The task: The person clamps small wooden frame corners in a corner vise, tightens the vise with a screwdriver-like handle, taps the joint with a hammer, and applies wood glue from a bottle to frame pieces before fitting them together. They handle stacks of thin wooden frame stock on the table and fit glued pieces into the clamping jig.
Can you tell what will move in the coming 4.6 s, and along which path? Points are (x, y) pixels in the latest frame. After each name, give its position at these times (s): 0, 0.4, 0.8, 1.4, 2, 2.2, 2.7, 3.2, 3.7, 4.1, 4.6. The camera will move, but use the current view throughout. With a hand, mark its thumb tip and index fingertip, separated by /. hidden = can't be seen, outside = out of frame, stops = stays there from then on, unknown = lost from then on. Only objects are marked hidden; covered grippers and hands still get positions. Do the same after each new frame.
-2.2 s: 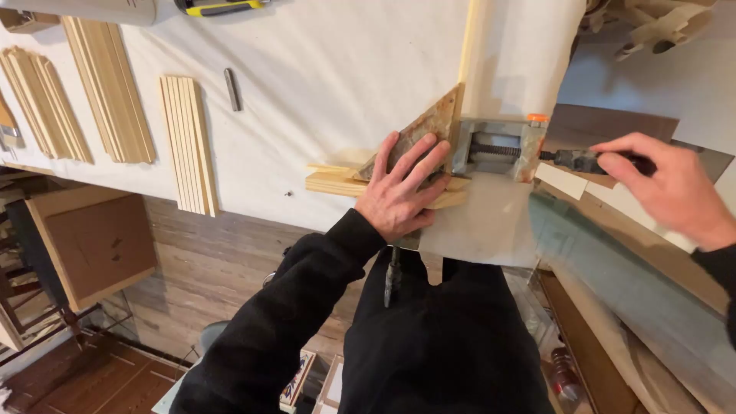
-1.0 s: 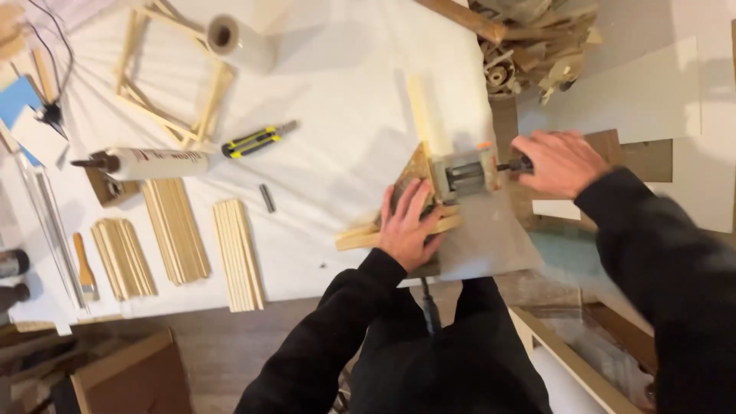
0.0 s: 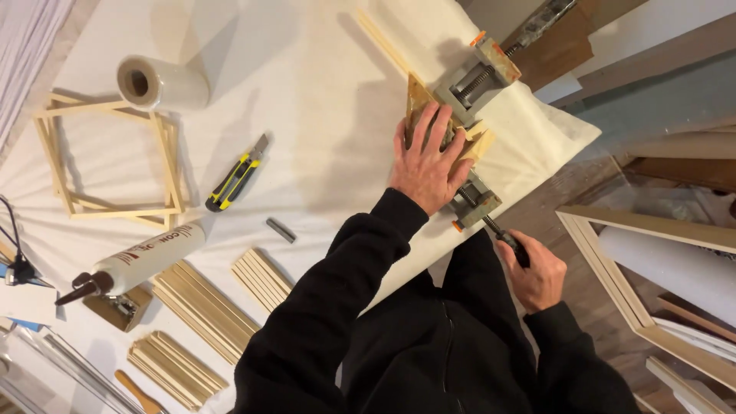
rusty triangular plate: (420, 106) (419, 108) (430, 151) stops
short thin wooden frame strip: (402, 204) (402, 204) (402, 204) (402, 204) (402, 204) (434, 203) (431, 206) (427, 207) (423, 205) stops
thin pale wooden slat: hidden hidden (271, 302) (286, 292) (279, 281) stops
thick wooden spacer strip: (480, 145) (480, 145) (440, 196) (435, 213) (417, 209) (423, 201) (426, 201) (433, 198) (435, 198) (438, 196) (429, 207)
black vise screw handle: (514, 247) (510, 251) hidden hidden hidden hidden (524, 261) stops
left hand: (467, 162)/(458, 134) (468, 168)/(458, 138) (395, 285)/(390, 279) (304, 326)/(277, 317) (361, 234)/(355, 215) (377, 232)/(384, 219) (379, 230)/(386, 217) (385, 226)/(391, 217) stops
right hand: (498, 242)/(512, 237) (489, 252)/(517, 235) (460, 211)/(494, 159) (463, 226)/(487, 210) (436, 224)/(477, 171) (438, 219)/(479, 165) (446, 218)/(467, 176) (447, 215)/(464, 176) (446, 215)/(463, 177) (445, 216)/(464, 177) (488, 159)/(488, 143)

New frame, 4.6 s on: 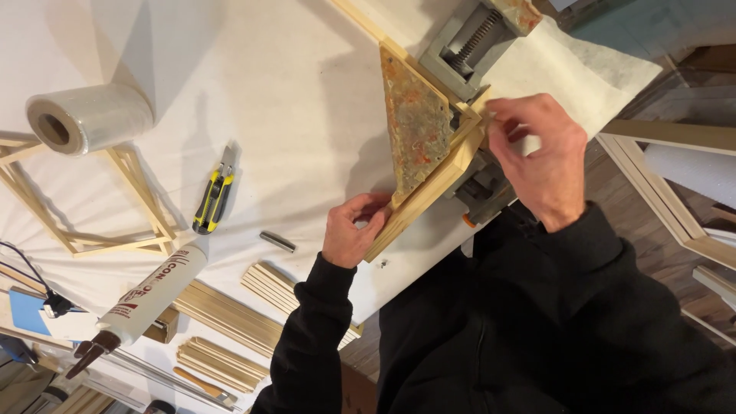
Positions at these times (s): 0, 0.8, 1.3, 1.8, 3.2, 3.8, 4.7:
short thin wooden frame strip: (421, 182) (422, 179) (421, 179) (414, 184) (405, 192) (404, 192) (425, 197)
thick wooden spacer strip: (425, 193) (424, 191) (423, 190) (420, 194) (412, 200) (410, 201) (432, 194)
black vise screw handle: (548, 249) (548, 249) hidden hidden (532, 240) (529, 241) (523, 244)
left hand: (384, 210)/(389, 198) (381, 209)/(386, 196) (380, 208)/(384, 194) (381, 209)/(384, 194) (375, 213)/(377, 198) (373, 215)/(377, 201) (402, 210)/(388, 177)
right hand: (493, 124)/(491, 103) (488, 124)/(493, 112) (477, 123)/(482, 118) (471, 141)/(478, 136) (541, 223)/(521, 229) (538, 237)/(522, 237) (504, 244)/(519, 224)

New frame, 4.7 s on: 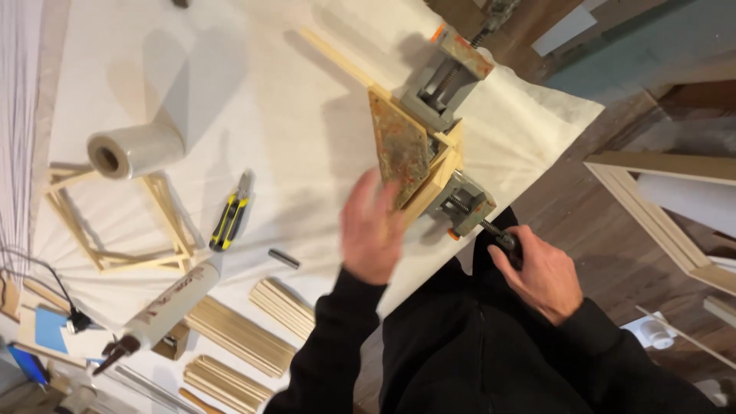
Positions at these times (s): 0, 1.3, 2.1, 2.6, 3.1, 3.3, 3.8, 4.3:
black vise screw handle: (509, 246) (523, 270) (540, 255) stops
small metal V-nail stack: (381, 270) (381, 270) (384, 270) (417, 312) (404, 378) (402, 393) (407, 413) outside
left hand: (399, 213)/(387, 182) (352, 337)/(348, 338) (387, 274)/(379, 263) (407, 308)/(415, 298) (411, 366)/(414, 360) (410, 377)/(415, 366) (416, 395)/(418, 384) (421, 412)/(423, 398)
right hand: (494, 250)/(508, 233) (519, 286)/(511, 269) (455, 346)/(450, 333) (406, 344)/(386, 326) (422, 377)/(404, 369) (421, 389)/(407, 383) (430, 400)/(414, 390) (438, 401)/(420, 398)

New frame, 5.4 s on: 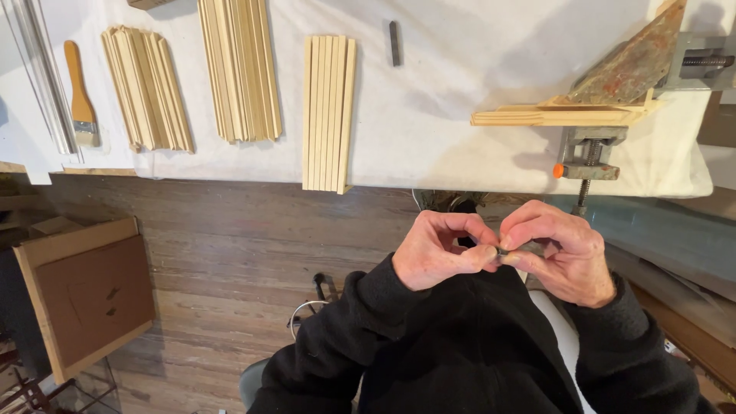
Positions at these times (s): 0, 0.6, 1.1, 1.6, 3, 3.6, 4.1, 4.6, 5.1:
wooden-handled hammer: hidden hidden hidden hidden outside (709, 182) (693, 181) (707, 179) outside
small metal V-nail stack: (497, 251) (497, 244) (450, 187) (414, 143) stops
left hand: (490, 251)/(493, 247) (489, 244)/(492, 241) (413, 146)/(407, 148) (575, 178)/(581, 167) (644, 125)/(648, 122) (628, 123)/(630, 119) (626, 127)/(631, 122) (626, 129)/(628, 123) (634, 122)/(631, 123)
right hand: (502, 259)/(510, 241) (505, 243)/(508, 233) (563, 206)/(552, 210) (642, 184)/(645, 172) outside (726, 231)/(733, 198) (710, 228)/(717, 193) (719, 230)/(728, 197) outside

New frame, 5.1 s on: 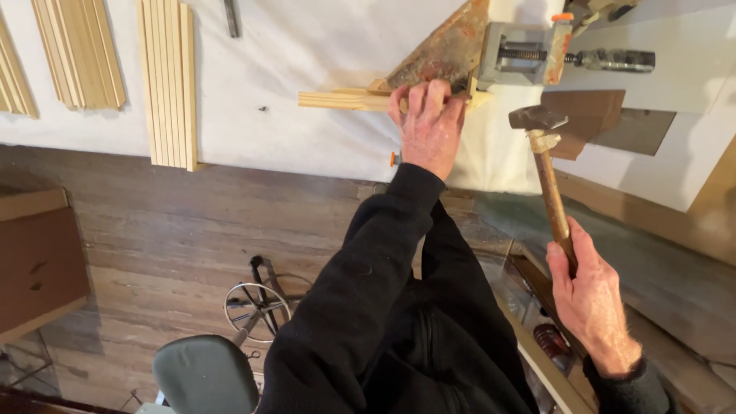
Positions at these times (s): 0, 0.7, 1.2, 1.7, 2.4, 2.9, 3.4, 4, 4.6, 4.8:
rusty triangular plate: (446, 53) (468, 58) (451, 66) (451, 70) (448, 70) (448, 62) (462, 48) stops
black vise screw handle: (618, 61) (618, 61) (618, 61) (618, 61) (618, 61) (618, 61) (618, 61) (607, 90) (601, 87) (624, 87)
black vise screw handle: (416, 198) (416, 198) (416, 198) (416, 198) (416, 198) (416, 198) (416, 198) (423, 206) (414, 217) (415, 220)
wooden-handled hammer: (551, 198) (548, 230) (541, 169) (524, 176) (521, 180) (535, 170) outside hidden hidden hidden
left hand: (463, 105)/(457, 105) (464, 129)/(457, 49) (468, 125)/(461, 50) (464, 127)/(460, 51) (460, 126)/(454, 50) (461, 121)/(458, 48) (444, 170)/(414, 136) (443, 195)/(426, 209) (439, 217)/(431, 224) (431, 224)/(410, 224)
right hand: (554, 247)/(568, 215) (548, 280)/(552, 264) (534, 233)/(538, 221) (530, 229)/(534, 219) (528, 222)/(532, 214) (538, 225)/(539, 217) (684, 15)/outside (582, 116)/(595, 115) (600, 65)/(609, 83) (637, 64)/(622, 112)

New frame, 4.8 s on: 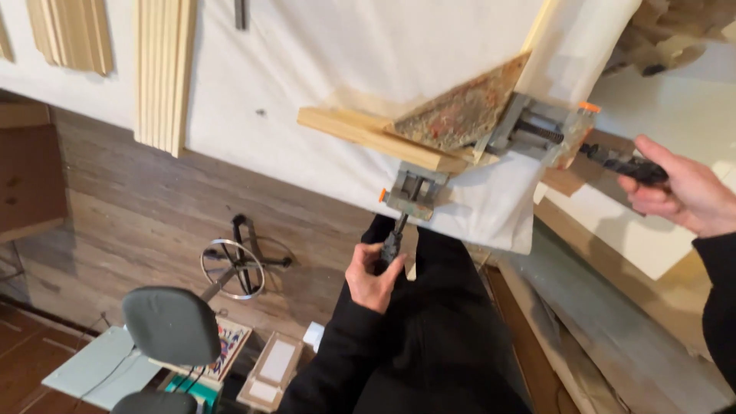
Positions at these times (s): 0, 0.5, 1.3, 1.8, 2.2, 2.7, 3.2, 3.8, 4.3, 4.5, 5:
rusty triangular plate: (469, 115) (469, 115) (469, 115) (470, 101) (489, 104) (438, 33) (429, 51) stops
long thin wooden frame strip: (532, 44) (532, 44) (532, 44) (532, 44) (532, 44) (542, 46) (533, 87) outside outside outside outside
short thin wooden frame strip: (403, 136) (403, 136) (403, 136) (403, 136) (403, 136) (403, 136) (383, 168) (95, 257) outside outside outside
black vise screw handle: (389, 251) (390, 258) (392, 256) (397, 260) (401, 264) (401, 264) (401, 264) (401, 264) (401, 264) (401, 264) hidden
left hand: (403, 259)/(384, 253) (389, 247)/(402, 262) (380, 244)/(406, 254) (433, 162)/(421, 99) (467, 156)/(459, 89) (438, 106)/(419, 48) (414, 187)/(432, 156) (59, 313)/outside outside outside outside
right hand: (653, 147)/(623, 191) (620, 181)/(648, 166) (605, 184)/(648, 156) (668, 181)/(699, 160) (655, 152)/(679, 137) (528, 58)/(548, 54) (535, 69)/(526, 57) (175, 278)/(189, 225) (11, 282)/outside outside (214, 377)/(243, 388)

